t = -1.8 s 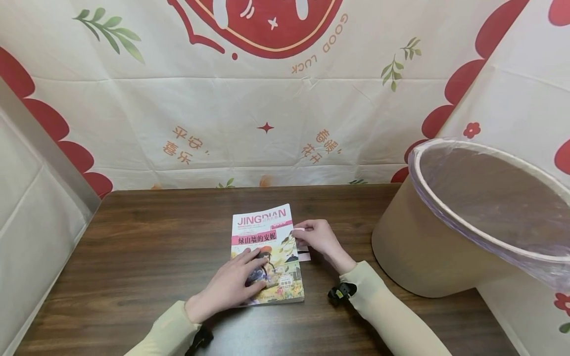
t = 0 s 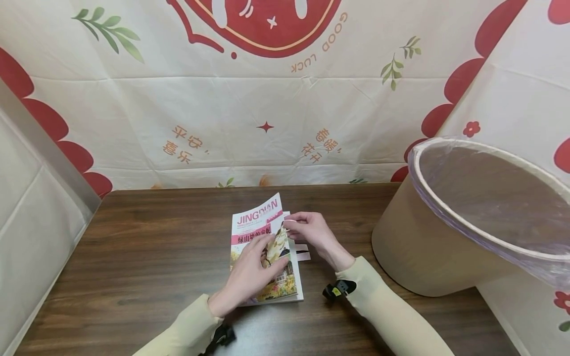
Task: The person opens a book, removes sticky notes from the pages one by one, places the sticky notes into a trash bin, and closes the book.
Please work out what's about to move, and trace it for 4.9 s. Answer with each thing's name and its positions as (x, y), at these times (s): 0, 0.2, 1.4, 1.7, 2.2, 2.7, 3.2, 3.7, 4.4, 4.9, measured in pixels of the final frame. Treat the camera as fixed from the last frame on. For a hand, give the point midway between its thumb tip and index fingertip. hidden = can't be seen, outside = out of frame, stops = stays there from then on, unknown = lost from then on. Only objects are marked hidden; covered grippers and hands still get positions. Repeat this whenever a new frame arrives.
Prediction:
left hand: (291, 246) (291, 245) (285, 249) (282, 248) (278, 247) (277, 245) (269, 245) (254, 243) (236, 243) (225, 243)
right hand: (293, 222) (292, 222) (282, 221) (280, 220) (282, 219) (284, 218) (287, 220) (294, 225) (299, 227) (299, 227)

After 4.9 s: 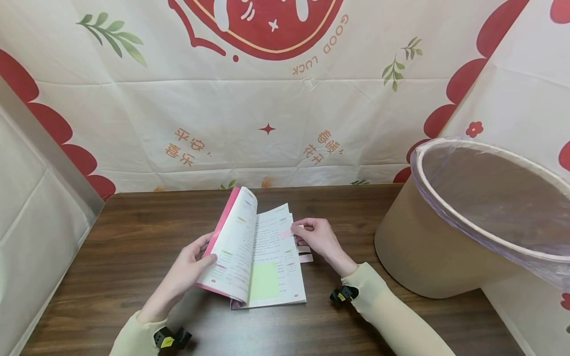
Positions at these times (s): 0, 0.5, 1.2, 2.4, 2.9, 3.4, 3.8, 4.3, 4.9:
paperback book with pink illustrated cover: (254, 255) (250, 255) (247, 256) (242, 258) stops
left hand: (227, 244) (220, 248) (209, 253) (200, 260) stops
right hand: (301, 228) (302, 232) (302, 234) (302, 236) (302, 237) (302, 235) (297, 236) (288, 253) (280, 272)

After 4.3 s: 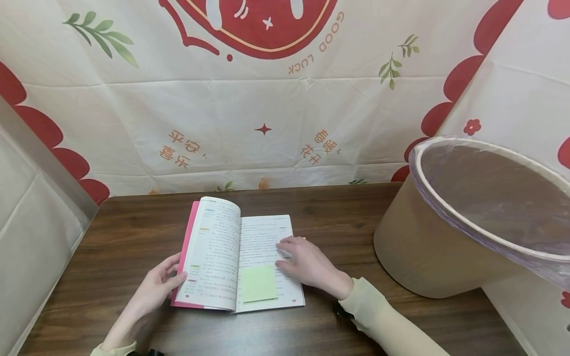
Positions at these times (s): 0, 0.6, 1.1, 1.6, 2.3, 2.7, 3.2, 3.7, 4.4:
right hand: (286, 255) (278, 275) (271, 287) (269, 291) (267, 293) (270, 297) (271, 294) (274, 290) (271, 285)

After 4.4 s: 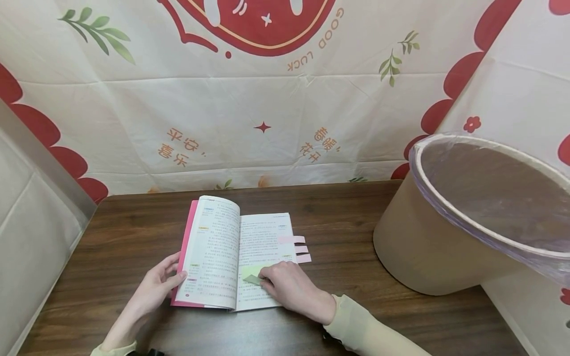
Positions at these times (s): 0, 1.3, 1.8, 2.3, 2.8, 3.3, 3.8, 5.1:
green sticky note: (254, 275) (256, 274) (255, 273) (256, 273) (259, 273) (260, 272) (261, 271) (266, 269)
right hand: (271, 284) (272, 282) (273, 281) (274, 280) (276, 279) (277, 279) (278, 276) (284, 273)

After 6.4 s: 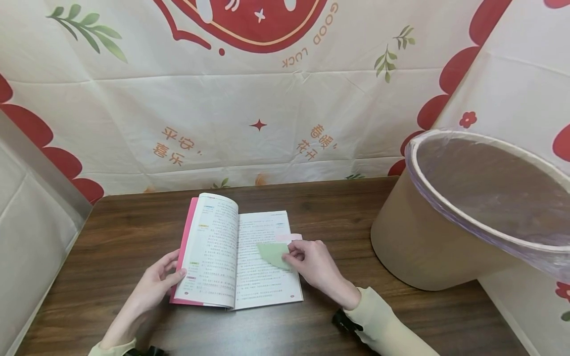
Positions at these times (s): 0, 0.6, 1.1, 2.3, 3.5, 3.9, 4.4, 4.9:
green sticky note: (275, 254) (284, 245) (288, 232) (304, 208) (342, 171) (365, 146) (398, 118) (425, 111)
right hand: (294, 257) (301, 249) (306, 238) (322, 215) (365, 179) (396, 155) (427, 127) (457, 121)

